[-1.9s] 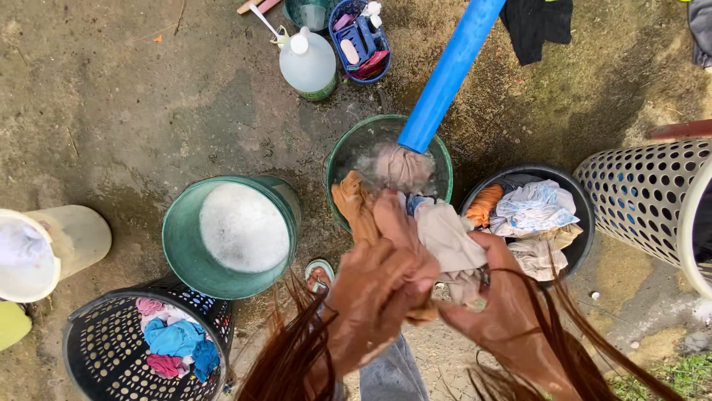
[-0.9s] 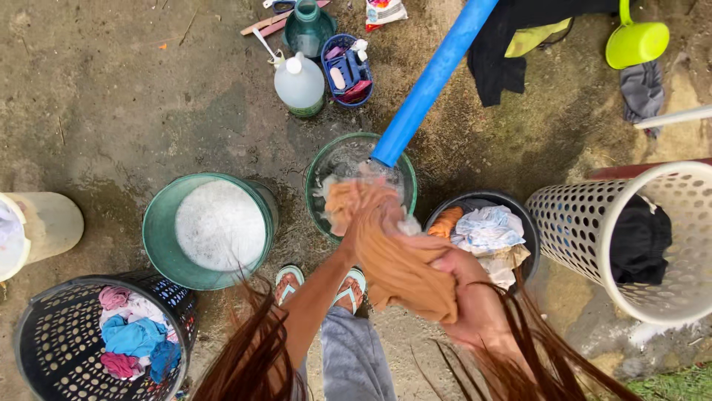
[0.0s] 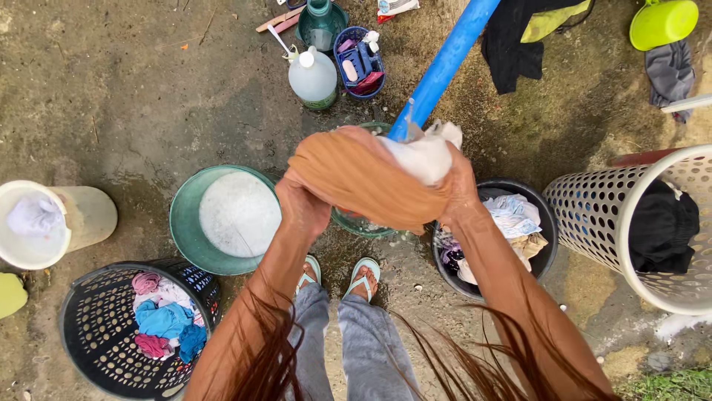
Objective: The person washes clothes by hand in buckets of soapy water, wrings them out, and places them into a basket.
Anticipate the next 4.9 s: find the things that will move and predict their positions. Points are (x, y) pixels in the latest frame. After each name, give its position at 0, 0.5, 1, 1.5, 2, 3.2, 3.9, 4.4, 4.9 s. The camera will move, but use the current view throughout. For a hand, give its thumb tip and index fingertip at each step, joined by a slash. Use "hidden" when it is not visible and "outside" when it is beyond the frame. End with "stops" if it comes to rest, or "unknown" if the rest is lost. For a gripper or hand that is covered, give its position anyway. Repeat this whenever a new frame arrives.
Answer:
orange and white clothes bundle: (376, 176) (366, 209) (539, 233) (467, 214) stops
black garment with orange trim: hidden hidden hidden (408, 177) hidden (373, 183) (473, 230) (445, 213) (352, 174)
left hand: (324, 159)/(327, 127) (398, 182)/(400, 183) (442, 188)/(455, 194) (425, 197)/(429, 198) (351, 203)/(357, 194) (343, 197)/(351, 169) (407, 195)/(385, 148) (433, 212)/(424, 170) (354, 129)/(379, 127)
right hand: (421, 150)/(406, 147) (313, 258)/(320, 253) (619, 247)/(585, 220) (497, 237)/(499, 232) (399, 226)/(396, 219) (372, 183)/(378, 173) (576, 245)/(555, 237) (454, 180)/(433, 166) (362, 186)/(368, 196)

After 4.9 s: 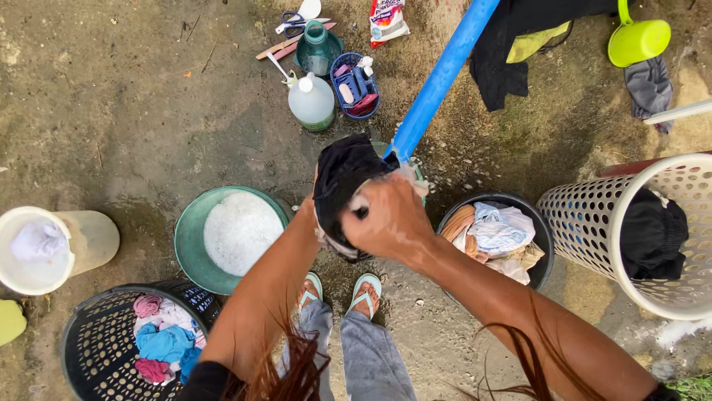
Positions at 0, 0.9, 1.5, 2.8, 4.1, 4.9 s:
black garment with orange trim: (350, 189) (525, 245) (491, 255) hidden hidden hidden
blue and magenta clothes bundle: (171, 368) (171, 368) (171, 368) (171, 368) (198, 276) hidden
gray, white and light blue shirt: (164, 342) (164, 342) (164, 342) (203, 316) (194, 258) hidden
white car-print shirt and pink cloth bundle: (157, 310) (157, 310) (157, 310) (157, 310) (157, 310) (197, 300)
white garment with blue patches: hidden hidden hidden (229, 279) (236, 258) hidden
left hand: (351, 146)/(375, 145) (457, 211)/(485, 217) (413, 216)/(421, 216) (225, 341)/(204, 309) (210, 270)/(189, 266) (219, 337)/(204, 317)
right hand: (360, 201)/(366, 210) (601, 268)/(577, 236) (496, 234)/(494, 226) (242, 310)/(208, 299) (222, 226)/(223, 209) (228, 318)/(221, 310)

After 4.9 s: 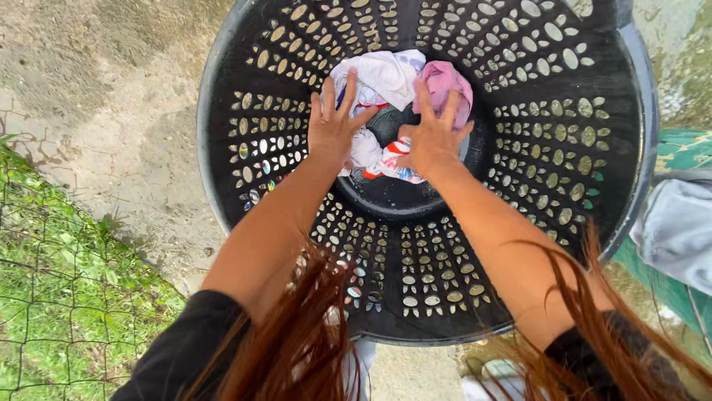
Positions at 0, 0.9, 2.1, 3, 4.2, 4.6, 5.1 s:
blue and magenta clothes bundle: hidden hidden outside (649, 166) (668, 167) outside outside
gray, white and light blue shirt: hidden (656, 133) (656, 133) (551, 161) hidden outside outside
white car-print shirt and pink cloth bundle: (395, 87) outside outside outside hidden hidden hidden
small white garment with red trim: (389, 159) (389, 159) (677, 124) (607, 149) hidden hidden hidden
left hand: (345, 158)/(368, 113) outside outside/(641, 90) (600, 186)/(598, 177) outside outside unknown
right hand: (400, 166)/(400, 143) outside outside (594, 192)/(595, 185) (656, 198)/(676, 183) (709, 233)/(699, 228) outside

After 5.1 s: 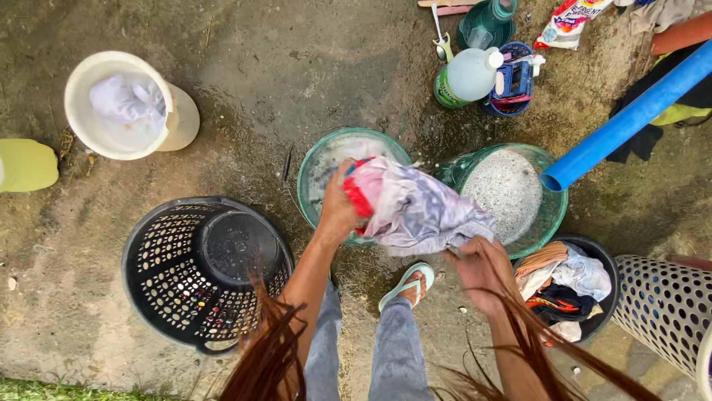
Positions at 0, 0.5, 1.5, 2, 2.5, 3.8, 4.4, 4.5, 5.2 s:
blue and magenta clothes bundle: (379, 186) (378, 193) (389, 218) (572, 304) stops
gray, white and light blue shirt: (356, 187) (356, 187) (356, 187) (356, 187) (356, 187) (387, 179) (415, 229) (446, 221) (372, 199)
left hand: (387, 202)/(372, 172) (365, 186)/(361, 149) (427, 198)/(427, 213) (600, 302)/(585, 296) (382, 206)/(379, 204) (392, 214)/(396, 192) (393, 219)/(388, 172) (406, 208)/(400, 173) (328, 185)/(355, 176)
right hand: (461, 233)/(453, 221) (406, 174)/(383, 169) (471, 232)/(454, 223) (635, 360)/(619, 346) (409, 217)/(405, 213) (385, 201)/(392, 191) (458, 269)/(453, 248) (504, 252)/(488, 232) (425, 184)/(388, 180)

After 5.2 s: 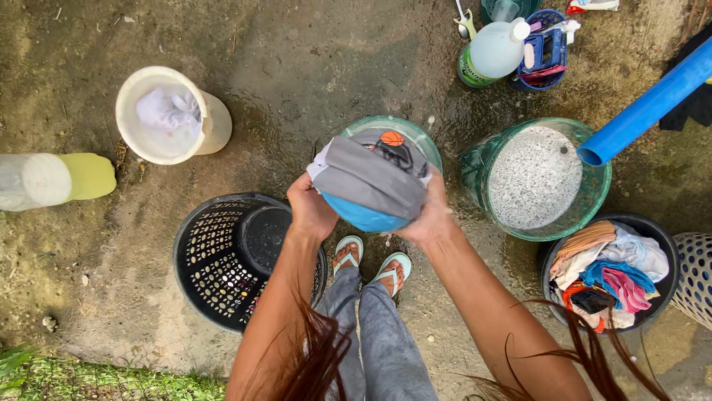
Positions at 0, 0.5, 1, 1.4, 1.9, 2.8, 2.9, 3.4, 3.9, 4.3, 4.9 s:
gray, white and light blue shirt: (369, 180) (406, 154) (382, 182) (396, 198) (530, 176) stops
white car-print shirt and pink cloth bundle: hidden hidden hidden hidden hidden (398, 221) (410, 211) (407, 171) (367, 206) (397, 192) (412, 195)
left hand: (323, 169)/(349, 158) (345, 131)/(370, 103) (391, 155)/(401, 168) (404, 156)/(419, 171) (372, 158)/(372, 158) (376, 200)/(376, 200) (386, 209)/(391, 203) (366, 191)/(370, 169) (359, 159)/(360, 131) (386, 156)/(393, 142) (412, 185)/(421, 181)
right hand: (417, 159)/(381, 159) (469, 115)/(432, 117) (335, 235)/(352, 230) (424, 187)/(431, 191) (455, 189)/(453, 177) (389, 238)/(410, 212) (374, 247)/(417, 203) (398, 146)/(406, 140) (396, 207)/(377, 188) (423, 139)/(402, 146) (392, 210)/(384, 206)

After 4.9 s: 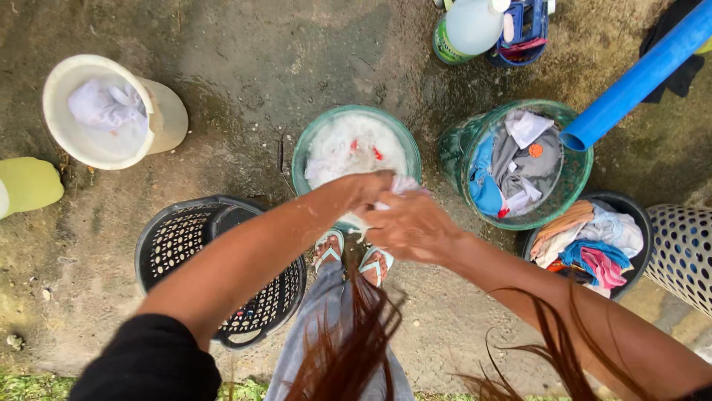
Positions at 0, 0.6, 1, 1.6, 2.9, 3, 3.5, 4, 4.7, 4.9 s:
white car-print shirt and pink cloth bundle: (395, 192) (532, 143) stops
white garment with blue patches: hidden (357, 190) (355, 188) (340, 176) (445, 207) (452, 209) (357, 169) (364, 202) (534, 166) (534, 166)
small white garment with red trim: hidden (358, 143) (360, 166) (380, 169) hidden hidden hidden (433, 185) (414, 190) (420, 180)
left hand: (396, 190)/(406, 183) (334, 165)/(345, 156) (338, 197)/(334, 190) (337, 200)/(339, 177) (441, 263)/(465, 193) (453, 284)/(506, 213) (304, 132)/(360, 114) (433, 170)/(421, 192) (333, 163)/(333, 164) (332, 163)/(339, 159)
right hand: (379, 229)/(370, 224) (366, 176)/(365, 146) (357, 200)/(364, 184) (352, 211)/(367, 168) (486, 202)/(446, 208) (457, 177)/(419, 177) (332, 184)/(347, 169) (327, 258)/(334, 253) (431, 187)/(437, 163) (427, 175)/(437, 177)

